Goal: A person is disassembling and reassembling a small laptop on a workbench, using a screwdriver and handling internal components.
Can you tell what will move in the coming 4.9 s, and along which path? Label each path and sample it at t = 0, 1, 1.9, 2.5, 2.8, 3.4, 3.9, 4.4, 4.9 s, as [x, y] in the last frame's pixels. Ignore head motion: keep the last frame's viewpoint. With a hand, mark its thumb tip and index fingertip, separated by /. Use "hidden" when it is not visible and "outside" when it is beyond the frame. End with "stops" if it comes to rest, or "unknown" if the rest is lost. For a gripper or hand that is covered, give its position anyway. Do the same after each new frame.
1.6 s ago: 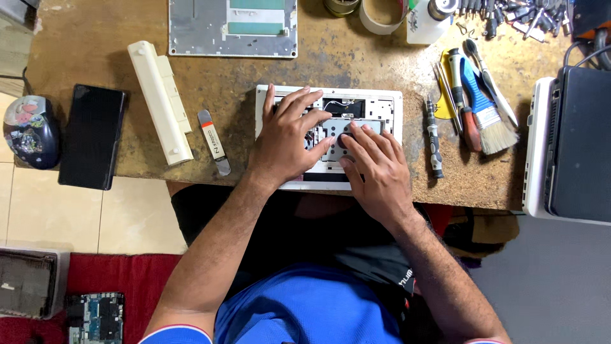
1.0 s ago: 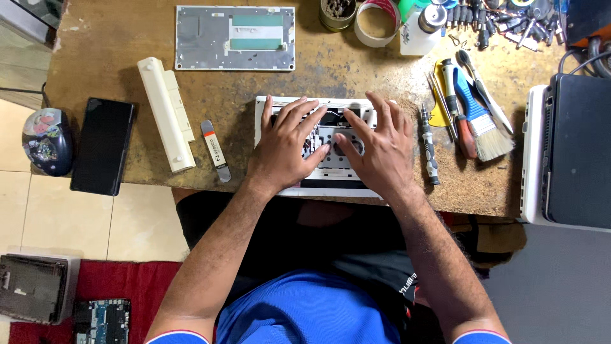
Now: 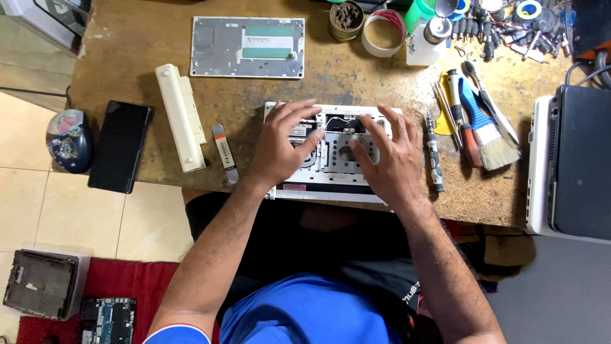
gray and black precision screwdriver: [433, 154] [430, 152] [458, 194] [460, 199] [450, 199] [421, 194] [419, 191] [418, 192] [412, 196]
left hand: [322, 131]/[320, 111] [341, 115]/[333, 123] [400, 185]/[401, 182] [398, 190]/[399, 187] [391, 193]/[403, 195] [395, 190]/[404, 190] [394, 191]/[403, 190] [391, 182]/[406, 179] [343, 114]/[350, 108]
right hand: [354, 142]/[361, 120] [424, 162]/[437, 149] [471, 196]/[479, 199] [461, 206]/[468, 200] [444, 197]/[452, 197] [418, 194]/[427, 191] [414, 195]/[419, 186] [414, 196]/[413, 177] [410, 190]/[425, 184]

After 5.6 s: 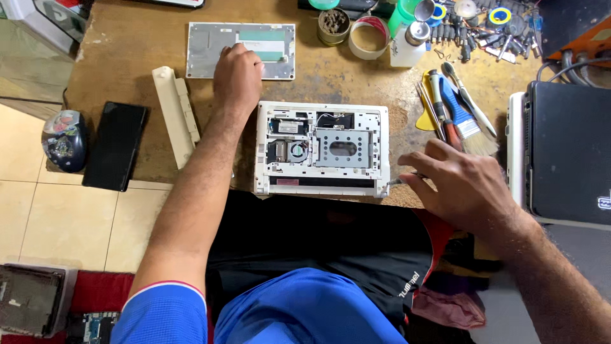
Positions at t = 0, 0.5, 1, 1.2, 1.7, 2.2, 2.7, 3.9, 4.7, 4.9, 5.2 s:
gray and black precision screwdriver: [405, 180] [399, 182] [405, 175] [405, 177] [407, 177] [406, 178] [426, 176] [423, 174] [402, 185] stops
left hand: [254, 67]/[256, 73] [346, 142]/[347, 152] [371, 168]/[360, 179] [381, 181]/[375, 184] [376, 173]/[377, 176] [375, 170]/[371, 179] [381, 178]/[381, 179] [379, 181]/[380, 181] [370, 189]/[397, 181] [368, 191]/[395, 180] [369, 187]/[391, 175]
right hand: [402, 177]/[402, 161] [393, 176]/[397, 161] [400, 177]/[386, 153] [399, 184]/[389, 153] [401, 178]/[398, 164] [403, 179]/[405, 172] [428, 175]/[434, 174] [425, 179]/[428, 174] [404, 187]/[405, 181] [403, 187]/[401, 183] [400, 187]/[394, 173]

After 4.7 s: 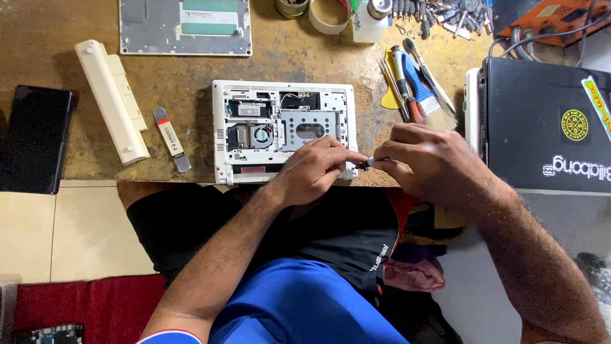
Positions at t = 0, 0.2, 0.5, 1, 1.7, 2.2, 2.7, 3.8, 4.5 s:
gray and black precision screwdriver: [372, 163] [366, 164] [368, 164] [360, 172] [388, 161] [408, 161] [407, 160] [370, 152] [380, 97]
left hand: [340, 169]/[366, 159] [338, 171]/[364, 158] [339, 168]/[360, 154] [345, 152]/[360, 141] [303, 109]/[298, 98] [307, 97]/[297, 87] [305, 95]/[301, 88] [255, 131]/[255, 125] [191, 54]/[179, 29]
right hand: [375, 165]/[375, 159] [373, 165]/[371, 161] [370, 165]/[364, 151] [371, 161]/[378, 156] [372, 164]/[370, 141] [384, 169]/[363, 142] [377, 165]/[357, 144] [370, 163]/[357, 145] [406, 92]/[411, 83]

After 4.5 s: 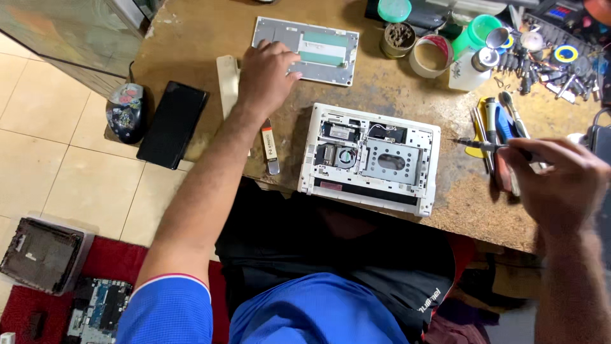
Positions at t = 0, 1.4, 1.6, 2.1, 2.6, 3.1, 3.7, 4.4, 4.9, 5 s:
laptop bottom cover panel: [305, 52] [393, 121] [394, 134] [379, 150] [375, 154] [373, 155] [374, 154] [375, 140] stops
gray and black precision screwdriver: [492, 146] hidden [481, 162] stops
left hand: [302, 77]/[299, 56] [349, 102]/[350, 96] [340, 129]/[346, 95] [334, 158]/[330, 135] [336, 177]/[332, 151] [336, 180]/[332, 155] [376, 163]/[383, 136] [371, 156]/[371, 129] [240, 122]/[222, 108] [251, 128]/[213, 106]
right hand: [504, 144]/[512, 136] [530, 132]/[468, 116] [450, 160]/[456, 133] [422, 173]/[441, 143] [419, 173]/[437, 144] [416, 162]/[435, 141] [386, 169]/[400, 137] [385, 174]/[400, 139] [393, 192]/[405, 164] [382, 197]/[395, 166]

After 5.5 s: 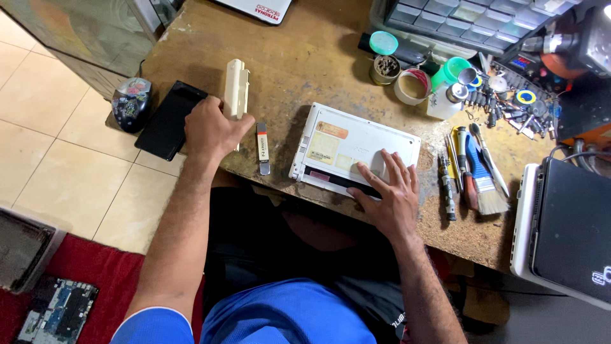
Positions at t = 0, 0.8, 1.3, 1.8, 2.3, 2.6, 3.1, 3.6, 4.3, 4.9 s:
cream laptop battery: [235, 103] [364, 196] [343, 200] [341, 199] [350, 198] [352, 199] [354, 199] [351, 194] [353, 189] [352, 188]
left hand: [245, 117]/[226, 112] [313, 186]/[311, 169] [309, 203]/[310, 175] [311, 201]/[307, 176] [312, 198]/[313, 176] [314, 198]/[315, 176] [315, 201]/[316, 178] [315, 194]/[313, 173] [320, 191]/[314, 169] [324, 192]/[315, 162]
right hand: [347, 191]/[358, 167] [351, 220]/[369, 172] [340, 217]/[341, 184] [339, 215]/[338, 180] [351, 200]/[346, 185] [349, 202]/[351, 186] [349, 200]/[352, 184] [340, 205]/[343, 184] [372, 207]/[413, 181] [374, 205]/[407, 187]

